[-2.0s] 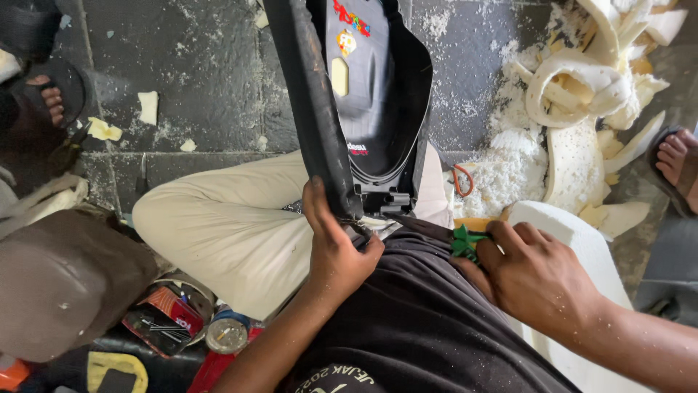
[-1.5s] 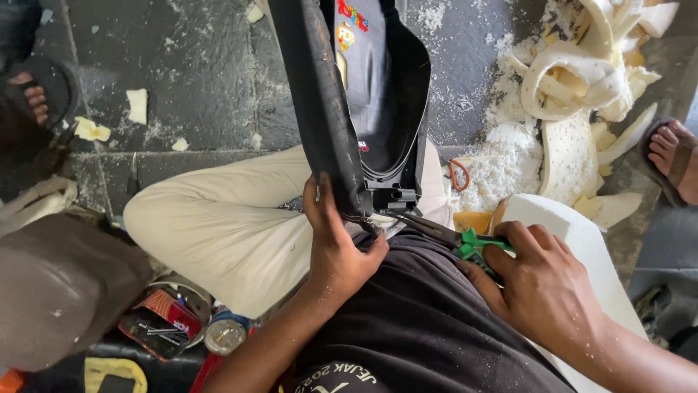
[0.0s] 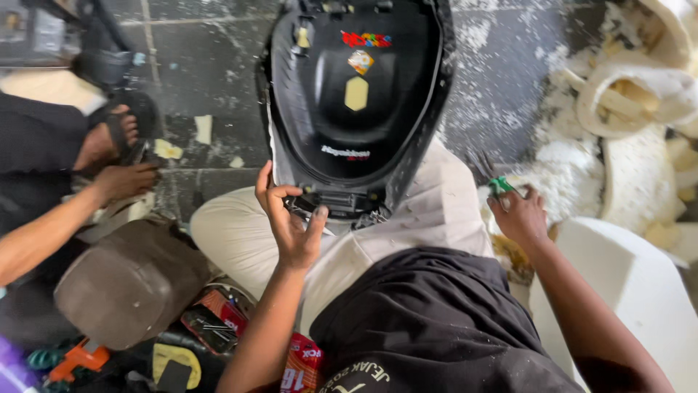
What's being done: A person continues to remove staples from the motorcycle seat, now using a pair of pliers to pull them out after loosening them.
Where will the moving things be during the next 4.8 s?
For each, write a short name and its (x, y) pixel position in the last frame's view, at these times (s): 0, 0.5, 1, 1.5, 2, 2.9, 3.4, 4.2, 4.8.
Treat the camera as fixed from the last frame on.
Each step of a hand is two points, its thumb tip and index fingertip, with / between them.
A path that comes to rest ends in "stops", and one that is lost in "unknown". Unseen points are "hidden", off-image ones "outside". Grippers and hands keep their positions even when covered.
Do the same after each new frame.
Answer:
black motorcycle seat: (356, 87) (362, 60) (366, 48) (366, 58) (373, 60) (373, 66) (390, 60) (365, 92) (356, 97)
green-handled pliers: (498, 184) hidden hidden hidden (493, 171) stops
red-handled scissors: (501, 193) (501, 193) (501, 193) (501, 193) (501, 193) (501, 193) (501, 193) (501, 193) (483, 195)
black seat cover with white lining: (434, 109) (439, 73) (449, 59) (447, 69) (441, 101) (436, 153) (429, 134) (454, 139) (455, 145)
left hand: (327, 215)/(295, 201) (270, 115)/(248, 85) (246, 64)/(246, 69) (297, 133)/(300, 133) (297, 213)/(296, 205) (322, 218)/(291, 210) (369, 224)/(392, 183) (319, 255)/(355, 226) (316, 274)/(345, 230)
right hand: (495, 202)/(506, 202) (431, 107)/(441, 74) (450, 101)/(473, 61) (453, 96)/(470, 51) (431, 194)/(424, 178) (441, 187)/(438, 178) (446, 135)/(451, 148) (484, 136)/(487, 113) (521, 124)/(513, 123)

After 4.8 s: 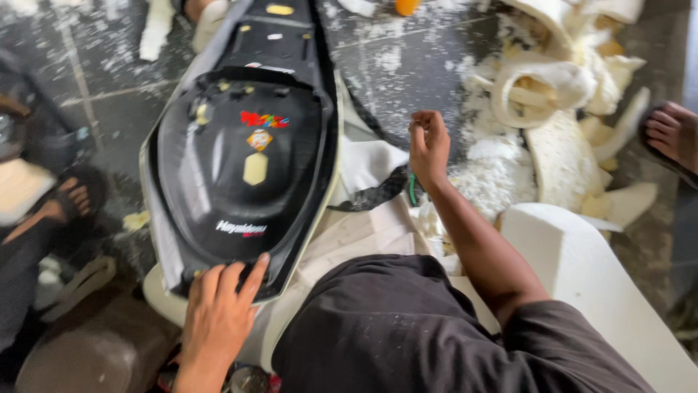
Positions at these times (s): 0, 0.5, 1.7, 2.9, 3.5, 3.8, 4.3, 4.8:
black motorcycle seat: (257, 140) (266, 141) (255, 136) (246, 136) (250, 131) (260, 122) stops
red-handled scissors: (428, 200) (416, 202) (433, 120) (418, 126) (387, 166) (427, 81) (372, 35) (413, 63)
black seat cover with white lining: (371, 164) (339, 154) stops
left hand: (251, 310)/(266, 264) (289, 295)/(301, 263) (314, 272)/(331, 250) (318, 268)/(322, 258) (308, 278)/(312, 252) (303, 277)/(313, 248) (320, 282)/(321, 245) (318, 279)/(312, 251)
right hand: (421, 136)/(415, 136) (411, 181)/(409, 179) (367, 151)/(401, 148) (391, 153)/(398, 159) (384, 137)/(388, 159) (364, 92)/(362, 97) (350, 95)/(355, 89) (335, 92)/(354, 100)

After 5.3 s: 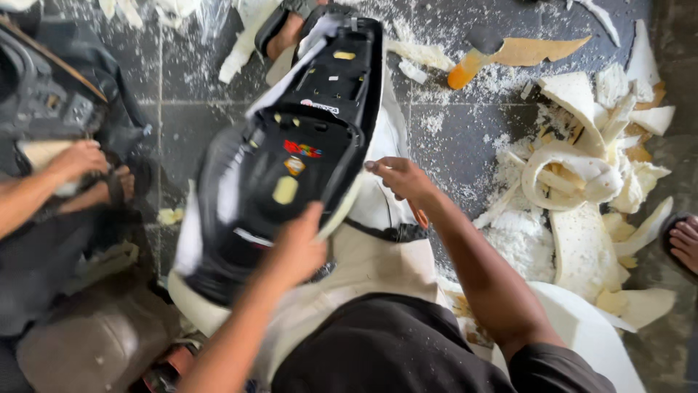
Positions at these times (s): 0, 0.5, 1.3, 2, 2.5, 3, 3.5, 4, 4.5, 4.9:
black motorcycle seat: (292, 166) (286, 231) (284, 232) (280, 230) (281, 226) (281, 221) (287, 217) (286, 223) (285, 221) (296, 217)
red-handled scissors: (417, 212) (452, 242) (434, 240) (408, 239) (401, 230) (430, 224) (423, 217) (407, 247) (421, 233) (470, 244)
left hand: (319, 253)/(320, 219) (323, 327)/(335, 281) (318, 330)/(334, 281) (325, 314)/(337, 281) (329, 311)/(339, 272) (329, 309)/(339, 261) (334, 304)/(345, 264) (333, 314)/(342, 262) (331, 309)/(336, 257) (333, 307)/(336, 255)
right hand: (377, 168)/(373, 180) (387, 229)/(396, 237) (376, 230)/(383, 241) (375, 225)/(376, 232) (374, 211)/(380, 227) (373, 225)/(375, 233) (372, 233)/(380, 238) (366, 238)/(370, 247) (409, 194)/(404, 208) (439, 228)/(451, 217)

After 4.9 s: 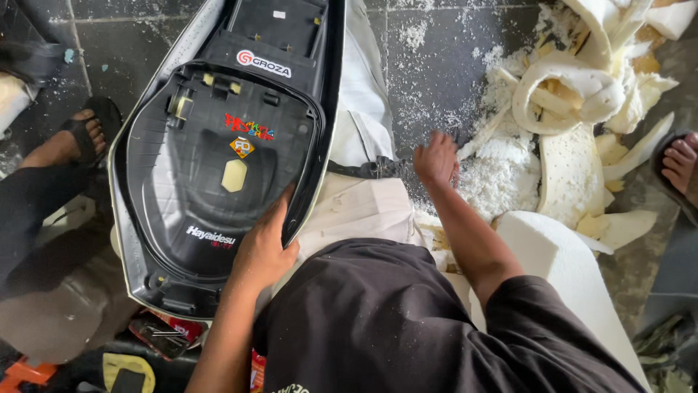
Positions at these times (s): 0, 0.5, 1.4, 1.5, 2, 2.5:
black motorcycle seat: (240, 146) (223, 158) (219, 161) (222, 159) (220, 164) (207, 174)
green-handled pliers: hidden hidden (383, 197) (367, 203) (346, 232) (353, 157)
red-handled scissors: (453, 172) (442, 190) stops
left hand: (294, 246)/(293, 189) (295, 242)/(291, 196) (296, 242)/(283, 208) (300, 240)/(284, 205) (295, 244)/(288, 210) (281, 238)/(285, 215)
right hand: (420, 156)/(433, 143) (411, 199)/(414, 194) (403, 222)/(420, 212) (383, 231)/(403, 219) (351, 225)/(382, 244) (358, 178)/(382, 174)

